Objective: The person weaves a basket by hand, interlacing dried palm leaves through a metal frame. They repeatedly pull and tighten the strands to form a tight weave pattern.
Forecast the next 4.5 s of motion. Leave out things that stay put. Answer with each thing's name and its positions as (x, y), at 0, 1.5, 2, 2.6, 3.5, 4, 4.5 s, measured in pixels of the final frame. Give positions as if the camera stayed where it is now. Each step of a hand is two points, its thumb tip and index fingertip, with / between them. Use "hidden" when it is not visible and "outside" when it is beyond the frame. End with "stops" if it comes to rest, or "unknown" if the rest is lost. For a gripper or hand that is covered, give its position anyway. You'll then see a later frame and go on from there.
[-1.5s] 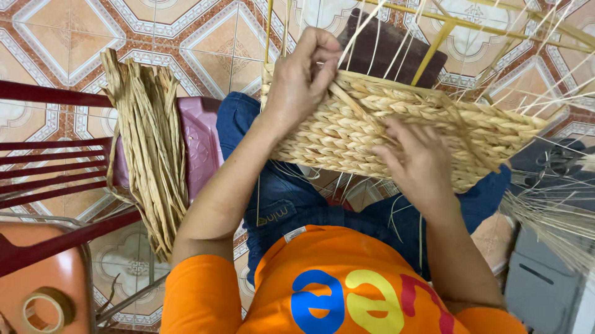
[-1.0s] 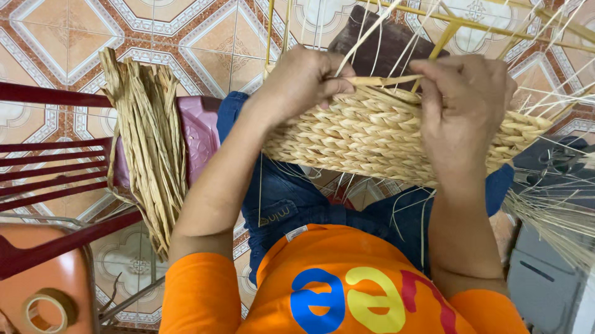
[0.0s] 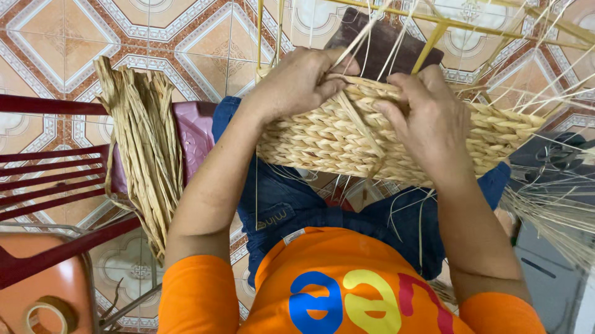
left hand: (349, 77)/(352, 70) (349, 76)/(346, 68) (359, 74)/(353, 74) (364, 86)/(366, 76) (365, 71)/(363, 61) (372, 76)/(362, 75) (376, 69)/(371, 67)
right hand: (379, 103)/(395, 84) (379, 50)/(374, 49) (454, 84)/(466, 56) (420, 112)/(429, 86) (401, 142)/(409, 129) (399, 101)/(393, 87) (387, 88)/(383, 85)

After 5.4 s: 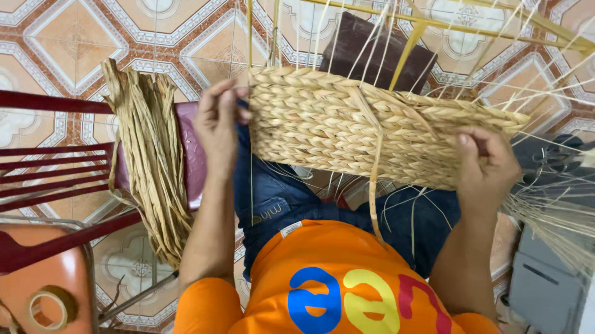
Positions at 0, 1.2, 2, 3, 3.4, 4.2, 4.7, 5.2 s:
woven basket on metal frame: (377, 119) (377, 111) (375, 108) (378, 115) (378, 115) (378, 115) (385, 117) (389, 118)
long dried palm leaf strand: hidden hidden (145, 104) (245, 146) (413, 200) (476, 158) (477, 151) (467, 145)
left hand: (230, 96)/(233, 86) (182, 131)/(179, 138) (142, 124)/(141, 122) (226, 150)/(224, 141) (196, 169)/(193, 158) (381, 142)/(386, 121) (362, 99)/(362, 91) (370, 91)/(365, 89)
right hand: (463, 135)/(460, 130) (423, 158)/(420, 151) (411, 158)/(408, 149) (276, 127)/(265, 124) (525, 201)/(514, 186) (395, 140)/(400, 124) (397, 112)/(401, 108) (383, 93)/(387, 86)

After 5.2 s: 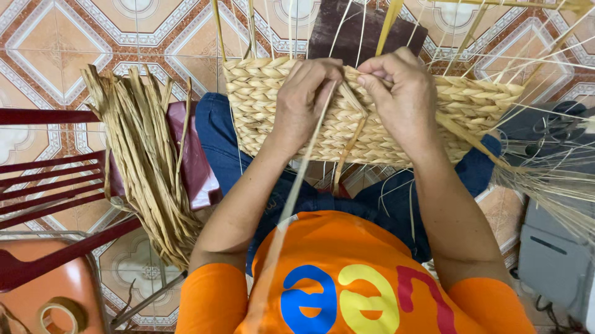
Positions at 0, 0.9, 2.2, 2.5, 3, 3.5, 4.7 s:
long dried palm leaf strand: (451, 125) (463, 136) (418, 128) (428, 134) (500, 92) (484, 35) (383, 24)
left hand: (344, 76)/(338, 75) (352, 79)/(356, 70) (365, 63)/(369, 65) (343, 62)/(344, 56) (378, 74)/(369, 68) (370, 64)/(362, 59) (374, 61)/(376, 64)
right hand: (359, 77)/(363, 69) (380, 97)/(379, 92) (405, 90)/(414, 87) (393, 103)/(407, 93) (391, 84)/(393, 75) (357, 153)/(351, 148) (405, 67)/(408, 61)

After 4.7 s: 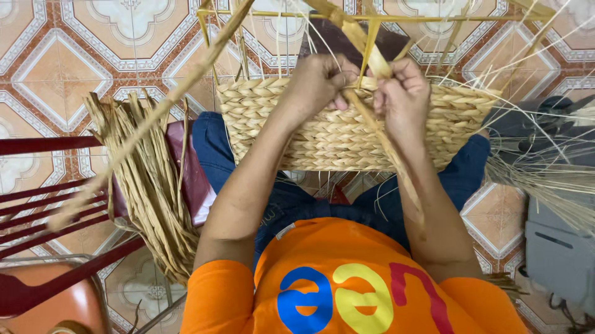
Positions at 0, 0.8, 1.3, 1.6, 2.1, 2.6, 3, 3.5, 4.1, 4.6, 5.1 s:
long dried palm leaf strand: (358, 39) (365, 45) (374, 58) (395, 83) (398, 105) (414, 112) (453, 150) (425, 123) (445, 167) (421, 146) (401, 98)
left hand: (353, 73)/(355, 76) (225, 28)/(230, 5) (331, 97)/(331, 78) (328, 95)/(331, 77) (323, 92)/(327, 72) (320, 97)/(329, 75) (318, 93)/(326, 73) (357, 97)/(360, 86) (369, 76)/(363, 72) (376, 76)/(382, 75) (383, 89)/(380, 79)
right hand: (384, 76)/(385, 71) (392, 76)/(389, 66) (411, 90)/(405, 82) (413, 125)/(406, 114) (427, 148)/(422, 127) (448, 143)/(442, 136) (489, 177)/(505, 173) (410, 149)/(406, 138) (390, 79)/(389, 78) (413, 97)/(423, 93) (401, 103)/(399, 88)

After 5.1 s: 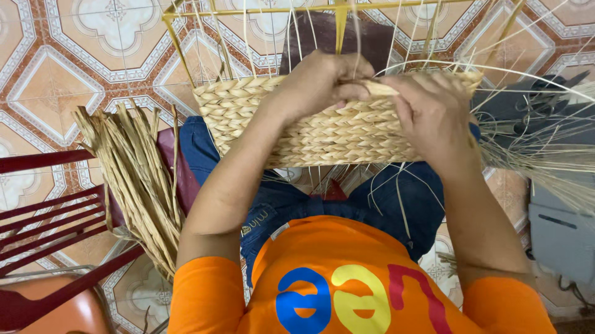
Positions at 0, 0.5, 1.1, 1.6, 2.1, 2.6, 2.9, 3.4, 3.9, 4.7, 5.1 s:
woven basket on metal frame: (333, 109) (334, 111) (333, 111) (332, 110) (333, 113) (328, 114) (326, 115) (324, 113) (324, 114) (326, 113) (319, 112)
long dried palm leaf strand: (386, 89) (429, 86) (399, 84) (390, 79) (437, 89) (462, 117) (397, 114) (410, 109) (384, 99) (479, 81) (417, 84)
left hand: (367, 82)/(364, 72) (365, 79)/(363, 68) (361, 69)/(371, 59) (374, 66)/(377, 66) (375, 66)/(376, 68) (370, 64)/(369, 79) (377, 70)/(376, 73) (383, 70)/(386, 68) (371, 81)/(387, 65) (391, 78)/(388, 75) (395, 69)/(395, 62)
right hand: (387, 94)/(383, 79) (387, 69)/(384, 57) (413, 71)/(417, 62) (393, 76)/(408, 77) (397, 113)/(405, 112) (390, 63)/(390, 55) (412, 72)/(405, 72) (424, 85)/(439, 86) (389, 100)/(388, 91) (432, 51)/(431, 46) (497, 81)/(483, 66)

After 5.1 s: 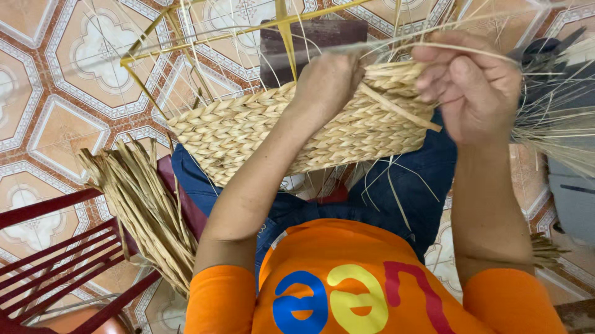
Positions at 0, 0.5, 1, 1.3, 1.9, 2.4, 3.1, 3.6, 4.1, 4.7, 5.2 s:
long dried palm leaf strand: (395, 72) (396, 72) (403, 70) (381, 86) (399, 85) (394, 84) (413, 86) stops
long dried palm leaf strand: (177, 187) (177, 187) (177, 187) (177, 187) (177, 187) (177, 187) (177, 187) (163, 179) (114, 195) (322, 197) (575, 96)
left hand: (362, 64)/(362, 56) (362, 60)/(367, 57) (374, 80)/(376, 72) (367, 70)/(365, 72) (380, 60)/(381, 55) (383, 45)/(384, 47) (112, 180)/(108, 176) (173, 190)/(159, 192) (134, 197)/(148, 191) (317, 221)/(325, 213) (363, 133)/(365, 118)
right hand: (455, 63)/(440, 49) (416, 70)/(429, 71) (422, 87)/(418, 75) (393, 54)/(389, 43) (406, 60)/(412, 34) (414, 69)/(421, 68) (495, 117)/(489, 115) (462, 129)/(454, 125) (416, 132)/(413, 127) (351, 157)/(340, 148) outside

